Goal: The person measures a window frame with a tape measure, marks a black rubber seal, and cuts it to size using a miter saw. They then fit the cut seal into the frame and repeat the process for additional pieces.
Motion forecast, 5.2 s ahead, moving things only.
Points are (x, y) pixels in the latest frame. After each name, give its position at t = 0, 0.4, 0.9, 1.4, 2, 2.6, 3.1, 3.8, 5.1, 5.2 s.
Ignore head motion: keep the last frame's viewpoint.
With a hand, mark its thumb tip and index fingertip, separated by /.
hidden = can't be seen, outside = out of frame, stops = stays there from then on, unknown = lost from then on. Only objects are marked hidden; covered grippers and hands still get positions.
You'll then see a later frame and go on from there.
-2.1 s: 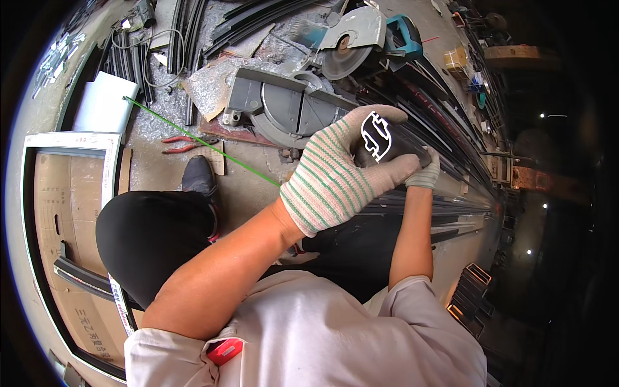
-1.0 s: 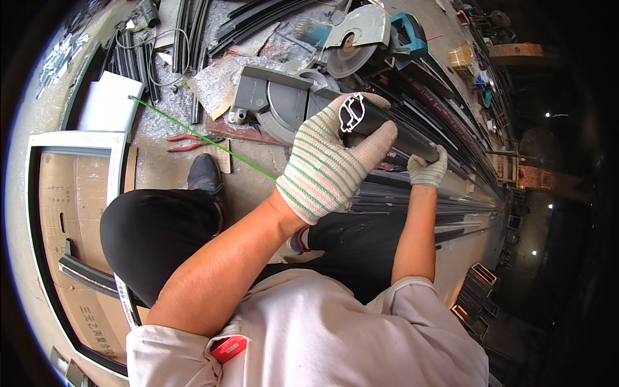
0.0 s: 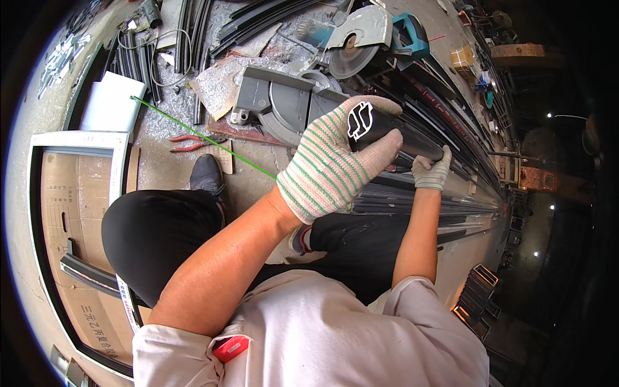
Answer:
long black seal profile strip: (406, 136) (397, 127) (435, 107) (392, 64) (383, 63) (348, 93) (313, 98) (239, 73) (254, 107) (255, 107)
tape measure with green blade and black case: (215, 143) (215, 143) (215, 143) (215, 143) (215, 143) (215, 143) (215, 143) (215, 143) (235, 153) (233, 154)
left hand: (399, 138)/(398, 115) (384, 115)/(380, 100) (367, 185)/(357, 188) (366, 189)/(355, 189) (366, 184)/(355, 184) (354, 121)/(342, 124) (311, 86)/(305, 97) (197, 39)/(197, 49) (204, 87)/(204, 96) (205, 86)/(205, 95)
right hand: (448, 144)/(439, 149) (459, 146)/(448, 147) (477, 90)/(466, 98) (380, 49)/(382, 62) (373, 48)/(375, 58) (435, 102)/(420, 101) (386, 118)/(369, 116) (350, 129)/(340, 131) (294, 201)/(307, 181) (293, 201)/(304, 181)

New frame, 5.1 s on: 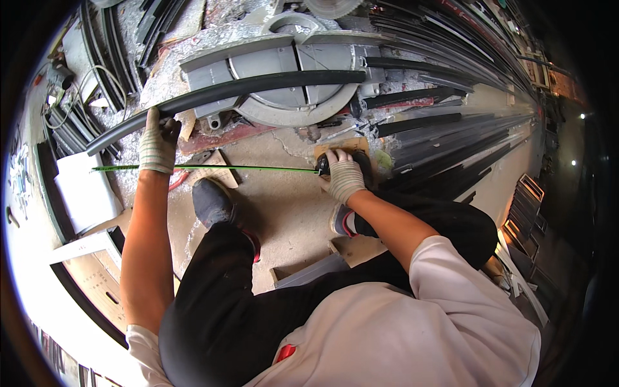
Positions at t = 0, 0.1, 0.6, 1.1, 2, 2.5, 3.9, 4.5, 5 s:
long black seal profile strip: (227, 90) (228, 91) (223, 90) (220, 90) (202, 84) stops
tape measure with green blade and black case: (227, 167) (227, 168) (225, 162) (208, 163) (158, 181) (178, 171) (100, 241) (104, 240) (110, 229)
left hand: (152, 108)/(160, 116) (153, 107)/(160, 116) (161, 101)/(169, 108) (168, 97)/(180, 102) (228, 161)/(219, 157) (177, 162)/(172, 161) (96, 249)/(101, 240) (97, 243)/(101, 233) (94, 241)/(100, 234)
right hand: (322, 178)/(330, 150) (321, 178)/(327, 149) (325, 184)/(328, 160) (331, 177)/(333, 157) (336, 156)/(339, 136) (312, 172)/(305, 143) (160, 252)/(135, 223) (154, 256)/(125, 233) (150, 253)/(122, 232)

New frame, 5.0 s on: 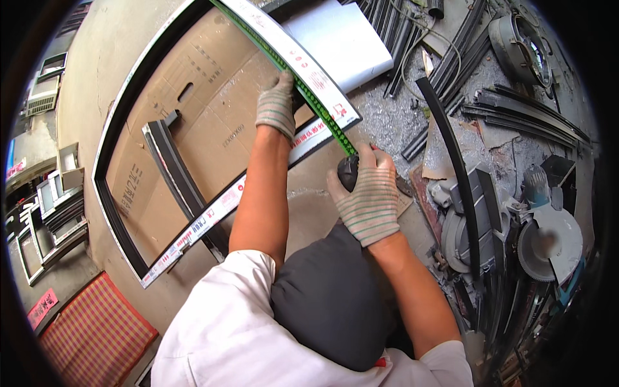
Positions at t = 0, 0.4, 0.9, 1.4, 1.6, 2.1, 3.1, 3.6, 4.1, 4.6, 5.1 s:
tape measure with green blade and black case: (302, 89) (307, 95) (308, 94) (310, 98) (313, 98) (314, 100) stops

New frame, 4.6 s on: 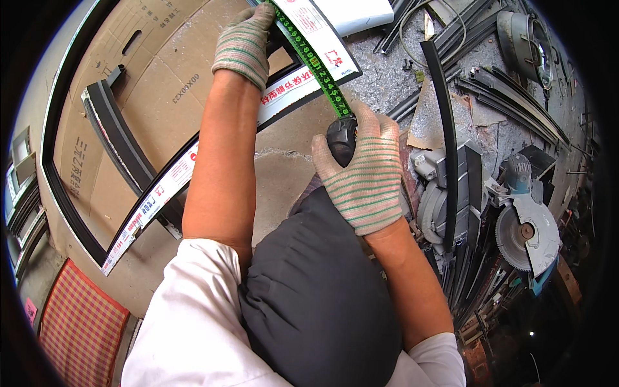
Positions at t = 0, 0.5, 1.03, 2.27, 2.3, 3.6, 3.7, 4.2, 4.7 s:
tape measure with green blade and black case: (302, 44) (303, 44) (304, 46) (355, 60) (371, 65) (441, 181) (440, 181) (439, 179) (446, 193)
left hand: (269, 3)/(271, 7) (267, 6)/(266, 7) (269, 4)/(273, 7) outside/(323, 3) (334, 4)/(341, 8) (434, 172)/(455, 166) (435, 171)/(452, 165) (440, 161)/(448, 161) (442, 158)/(452, 160)
right hand: (325, 142)/(360, 98) (325, 143)/(361, 99) (325, 143)/(359, 100) (382, 175)/(413, 139) (389, 182)/(419, 147) (444, 264)/(450, 255) (444, 264)/(449, 255) (443, 262)/(449, 253) (441, 255)/(447, 248)

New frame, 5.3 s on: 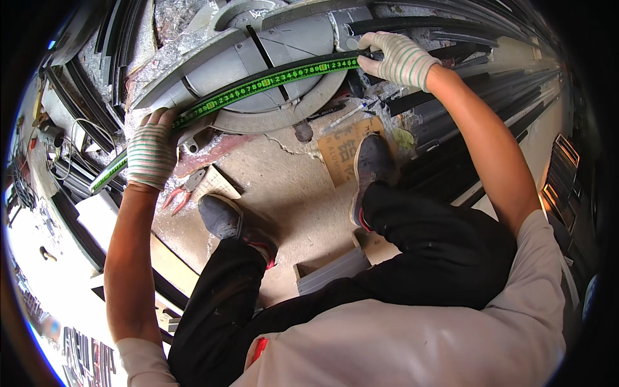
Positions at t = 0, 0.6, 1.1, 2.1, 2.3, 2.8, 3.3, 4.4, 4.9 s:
tape measure with green blade and black case: (232, 96) (222, 100) stops
left hand: (176, 132)/(175, 108) (160, 137)/(160, 117) (158, 137)/(158, 117) (158, 138)/(158, 117) (159, 137)/(158, 117) (159, 137)/(158, 118) (159, 138)/(157, 118) (160, 136)/(157, 117) (192, 126)/(184, 92)
right hand: (362, 61)/(364, 44) (337, 61)/(346, 46) (336, 62)/(346, 51) (341, 65)/(343, 54) (340, 65)/(343, 55) (335, 69)/(341, 55) stops

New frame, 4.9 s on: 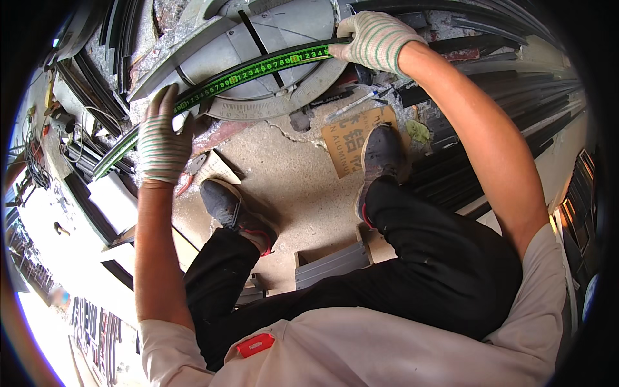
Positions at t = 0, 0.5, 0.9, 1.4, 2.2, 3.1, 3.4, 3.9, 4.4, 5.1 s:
white marker pen with blue end: (354, 104) (354, 104) (354, 104) (354, 104) (351, 105) (381, 95) (371, 87) (348, 89) (383, 40) (327, 9)
translucent pen cap: (335, 115) (335, 115) hidden hidden (330, 116) (354, 111) (332, 103) (318, 101) stops
left hand: (188, 114)/(177, 82) (318, 96)/(308, 52) (316, 96)/(311, 52) (314, 97)/(311, 52) (314, 98)/(312, 50) (314, 97)/(311, 51) (315, 99)/(312, 52) (322, 96)/(311, 52) (319, 99)/(314, 52) (320, 101)/(314, 53)
right hand: (332, 51)/(345, 35) (332, 52)/(346, 37) (331, 50)/(345, 34) (337, 52)/(352, 32) (355, 106)/(361, 107) (385, 89)/(383, 89) (368, 85)/(366, 82) (333, 96)/(334, 88) (349, 49)/(352, 43) (310, 30)/(311, 26)

